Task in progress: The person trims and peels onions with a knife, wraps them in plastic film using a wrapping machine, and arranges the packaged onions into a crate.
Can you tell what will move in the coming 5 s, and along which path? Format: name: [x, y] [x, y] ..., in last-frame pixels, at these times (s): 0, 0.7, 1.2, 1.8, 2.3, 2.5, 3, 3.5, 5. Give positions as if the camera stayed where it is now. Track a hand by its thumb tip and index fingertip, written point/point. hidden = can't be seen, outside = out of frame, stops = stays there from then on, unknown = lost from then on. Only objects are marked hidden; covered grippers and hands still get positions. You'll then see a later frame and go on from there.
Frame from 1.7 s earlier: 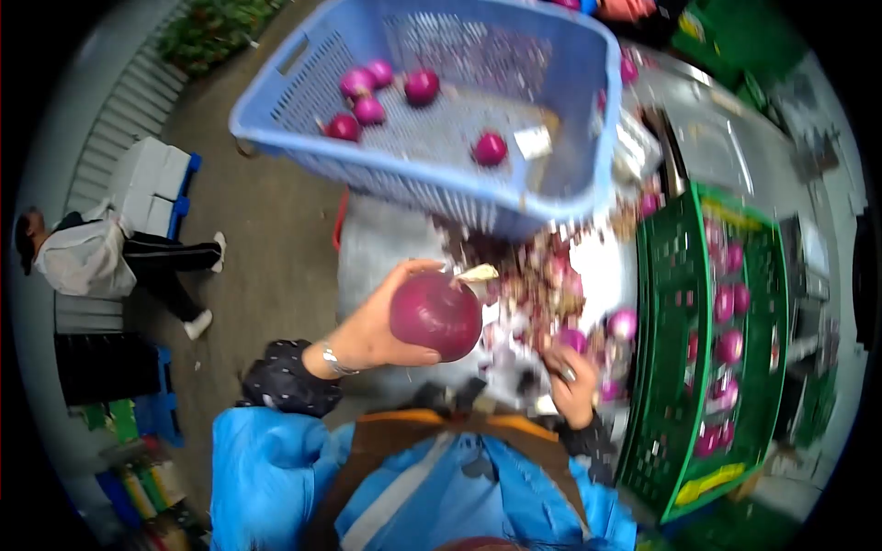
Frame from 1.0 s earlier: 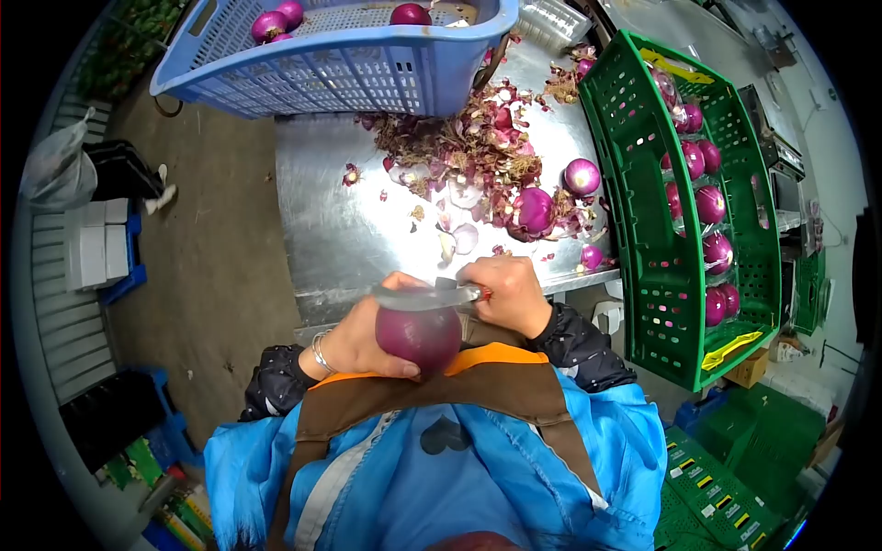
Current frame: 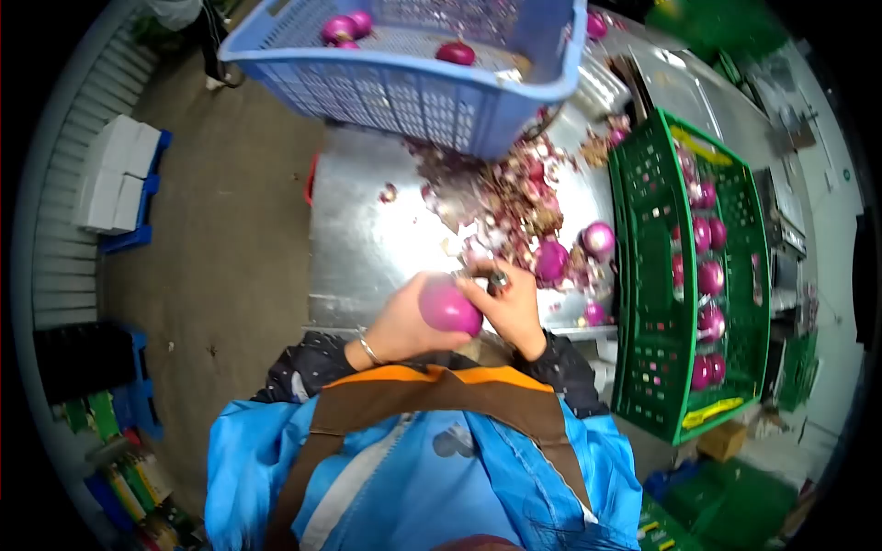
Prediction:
magenta red onion: [451, 306] [446, 330] [487, 286] [585, 294] [593, 289] stops
large dark red onion: [322, 51] [322, 51] [322, 51] [322, 51] [324, 55] [326, 69] [363, 4] [434, 280] [428, 295]
curved knife with red handle: [489, 277] [501, 301] [522, 290] [613, 296] hidden hidden hidden [499, 295] [512, 290]
left hand: [464, 337]/[447, 280] [460, 358]/[455, 287] [475, 259]/[490, 289] [399, 144]/[425, 123] [325, 48]/[330, 33] [315, 75]/[329, 50] [365, 22]/outside [449, 308]/[425, 241] [402, 298]/[431, 263]
right hand: [466, 283]/[474, 265] [511, 314]/[507, 312] [488, 302]/[509, 254] [598, 298]/[617, 287] [533, 341]/[540, 338] [534, 334]/[541, 331] [538, 327]/[545, 321] [520, 306]/[509, 286] [526, 301]/[522, 281]

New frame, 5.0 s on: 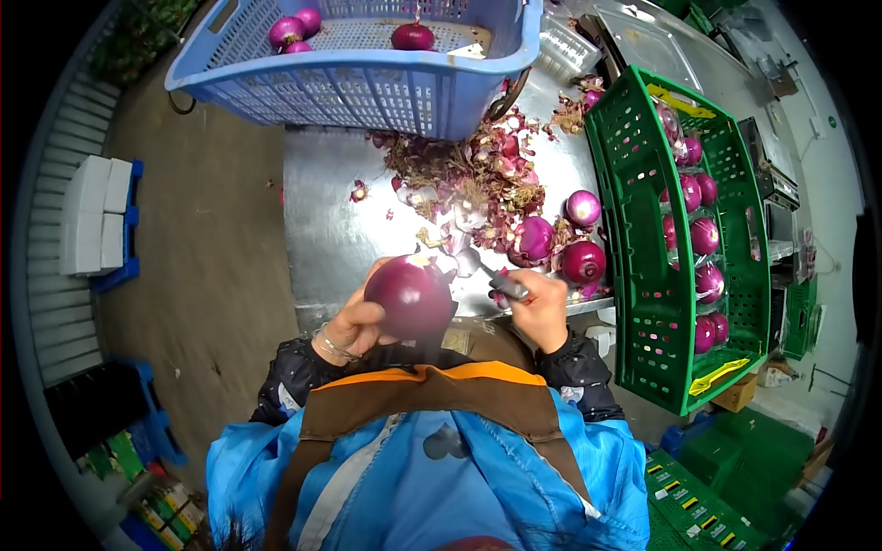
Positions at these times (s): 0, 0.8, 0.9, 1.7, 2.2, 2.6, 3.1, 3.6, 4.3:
large dark red onion: [408, 298] [399, 310] [399, 310] [434, 276] [421, 287] [439, 328] [397, 265] [546, 186] [561, 186]
curved knife with red handle: [496, 280] [453, 294] [453, 294] [484, 260] [486, 302] [454, 318] [485, 280] [579, 195] [571, 174]
left hand: [379, 309]/[406, 264] [356, 293]/[404, 275] [357, 293]/[405, 275] [402, 292]/[421, 254] [428, 321]/[426, 256] [435, 365]/[451, 295] [428, 287]/[372, 230] [440, 290]/[426, 240] [289, 34]/[296, 21]
right hand: [511, 288]/[505, 269] [482, 301]/[473, 296] [483, 300]/[473, 296] [463, 308]/[465, 239] [504, 295]/[492, 281] [493, 300]/[484, 293] [483, 300]/[479, 278] [536, 209]/[563, 172] [565, 198]/[582, 176]

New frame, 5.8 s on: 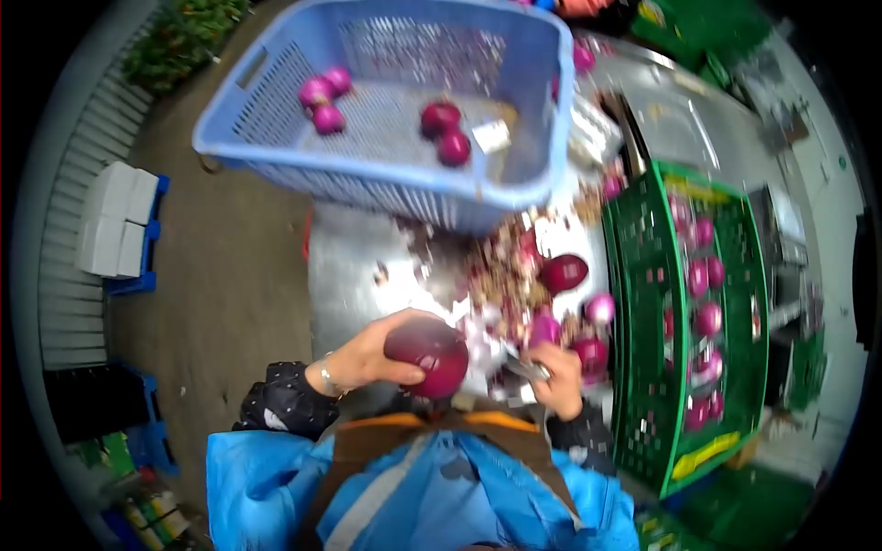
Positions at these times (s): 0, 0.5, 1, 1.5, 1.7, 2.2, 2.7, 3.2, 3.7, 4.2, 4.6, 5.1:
magenta red onion: [590, 357] [590, 357] [590, 357] [590, 357] [590, 357] [590, 357] [590, 357] [590, 357] [585, 356] [483, 420] [404, 419] [394, 437]
large dark red onion: [562, 273] [562, 273] [562, 273] [562, 273] [562, 273] [562, 273] [562, 273] [562, 273] [562, 273] [562, 273] [565, 266] [515, 449]
large red onion: [427, 357] [443, 437] [442, 417] [447, 396] [444, 399] [426, 390] [438, 404] [426, 417] [406, 397] [444, 348] [423, 363] [429, 390]
curved knife with red handle: [518, 365] [457, 415] [493, 397] [494, 348] [495, 338] [472, 386] [465, 381] [475, 353] [430, 350] stops
left hand: [422, 381]/[441, 319] [440, 461]/[457, 410] [446, 444]/[444, 388] [454, 423]/[450, 372] [457, 428]/[444, 371] [450, 414]/[414, 363] [457, 429]/[424, 375] [409, 432]/[426, 380] [389, 407]/[403, 363] [408, 335]/[467, 347] [389, 347]/[457, 358] [382, 362]/[468, 358]
right hand: [536, 367]/[530, 358] [493, 413]/[484, 411] [494, 410]/[489, 393] [469, 408]/[473, 358] [464, 390]/[462, 371] [498, 401]/[491, 392] [489, 398]/[489, 390] [472, 374]/[471, 367] [578, 372]/[600, 344] [483, 444]/[510, 400] [550, 273]/[577, 250] [521, 492]/[550, 419]

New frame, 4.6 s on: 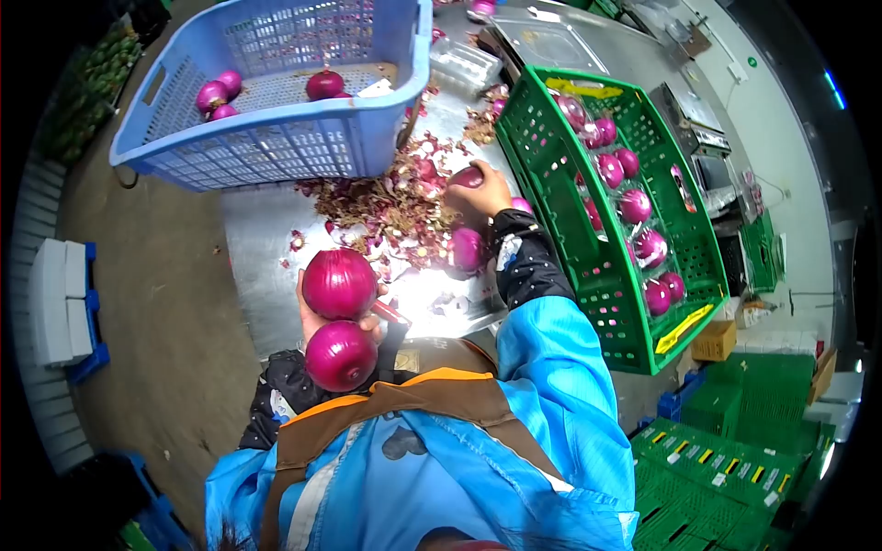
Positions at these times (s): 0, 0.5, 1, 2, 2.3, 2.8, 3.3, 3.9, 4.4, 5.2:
magenta red onion: [340, 355] [329, 365] [328, 395] [527, 481] [632, 480] [684, 421] [723, 347] [744, 294] [704, 262] [658, 218]
large dark red onion: [467, 180] [452, 329] [428, 358] [605, 489] [677, 438] [734, 380] [759, 347] [774, 271] [737, 226] [663, 148]
large red onion: [339, 284] [343, 305] [357, 345] [546, 436] [651, 471] [704, 422] [738, 336] [747, 270] [703, 226] [652, 193]
small peeled purple onion: [521, 207] [521, 207] [515, 206] [551, 431] [613, 462] hidden hidden [696, 204] [666, 178] [666, 178]
left hand: [303, 277]/[372, 270] [292, 280]/[377, 259] [286, 323]/[400, 315] [586, 457]/[595, 444] [679, 471]/[676, 464] [732, 407]/[724, 412] [758, 325]/[748, 331] [764, 262]/[760, 257] [717, 223]/[711, 215] [674, 191]/[659, 186]
right hand: [454, 190]/[476, 164] [478, 380]/[474, 280] [511, 214]/[504, 199] [567, 421]/[557, 417] [606, 457]/[617, 447] [674, 413]/[668, 406] [718, 334]/[710, 329] [702, 212]/[703, 196] [721, 206]/[704, 190] [656, 156]/[651, 135]

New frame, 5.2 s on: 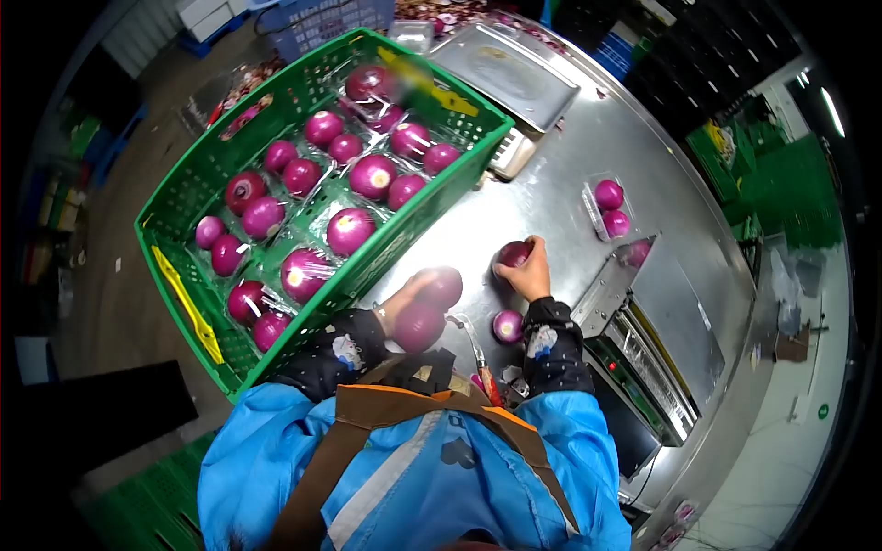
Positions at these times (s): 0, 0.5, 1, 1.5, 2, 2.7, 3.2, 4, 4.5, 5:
large dark red onion: [515, 258] [557, 287] stops
large red onion: [438, 288] [440, 285] [428, 281] [428, 281] [428, 281] [428, 281] [428, 281] [481, 255] [543, 105] [542, 100]
green crate of packaged onions: [314, 200] [314, 200] [314, 200] [308, 194] [312, 205] [320, 208] [314, 220] [331, 214] [342, 165] [356, 145]
clear plastic tray: hidden hidden hidden hidden [416, 39] [431, 44] [507, 222] [509, 241] stops
left hand: [436, 297]/[440, 279] [446, 315]/[429, 263] [181, 294]/[142, 250] [173, 288]/[162, 251] [174, 278]/[152, 259] [169, 285]/[153, 267] [170, 278]/[160, 265] [346, 274]/[359, 218] [403, 257]/[417, 207] [421, 249]/[418, 226]
right hand: [502, 263]/[530, 240] [453, 306]/[460, 276] [474, 278]/[481, 244] [475, 147]/[493, 129] [429, 49]/[423, 38] [447, 18]/[448, 13] [491, 251]/[494, 231] [494, 250]/[476, 245] [541, 89]/[556, 102] [586, 76]/[594, 77]

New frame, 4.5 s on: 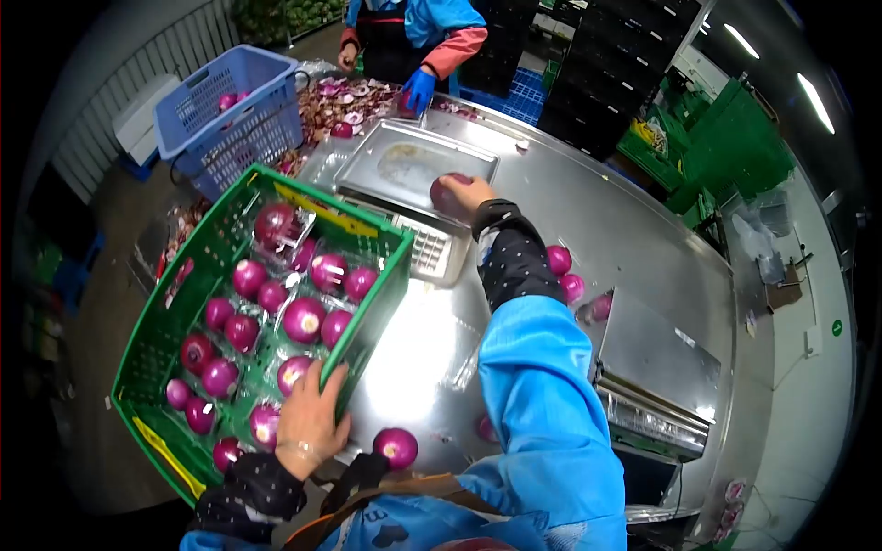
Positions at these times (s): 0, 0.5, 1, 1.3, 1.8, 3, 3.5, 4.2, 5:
magenta red onion: [395, 448] [395, 448] [395, 448] [395, 448] [416, 430] [402, 382] [429, 395] [696, 386] [704, 392]
large red onion: [452, 194] [449, 192] [443, 192] [452, 219] [465, 329] [444, 388] [475, 417] [716, 397] [720, 401]
green crate of packaged onions: [265, 337] [278, 301] [273, 313] [271, 329] [257, 345] stops
clear plastic tray: [458, 358] [458, 358] [458, 358] [458, 358] hidden [423, 394] [450, 413] [695, 396] [709, 403]
clear plastic wrapping film: hidden hidden hidden hidden hidden hidden hidden [666, 430] [694, 444]
left hand: [344, 417]/[340, 370] [356, 409]/[347, 387] [343, 408]/[339, 390] [340, 405]/[333, 387] [415, 430]/[405, 422] [409, 369]/[383, 358] [443, 389]/[417, 367] [688, 371]/[665, 371] [655, 437]/[646, 436]
right hand: [445, 179]/[466, 184] [486, 149]/[497, 142] [447, 214]/[440, 167] [451, 242]/[447, 196] [464, 342]/[453, 317] [445, 377]/[474, 346] [482, 416]/[501, 392] [704, 386]/[704, 372] [735, 462]/[732, 462]

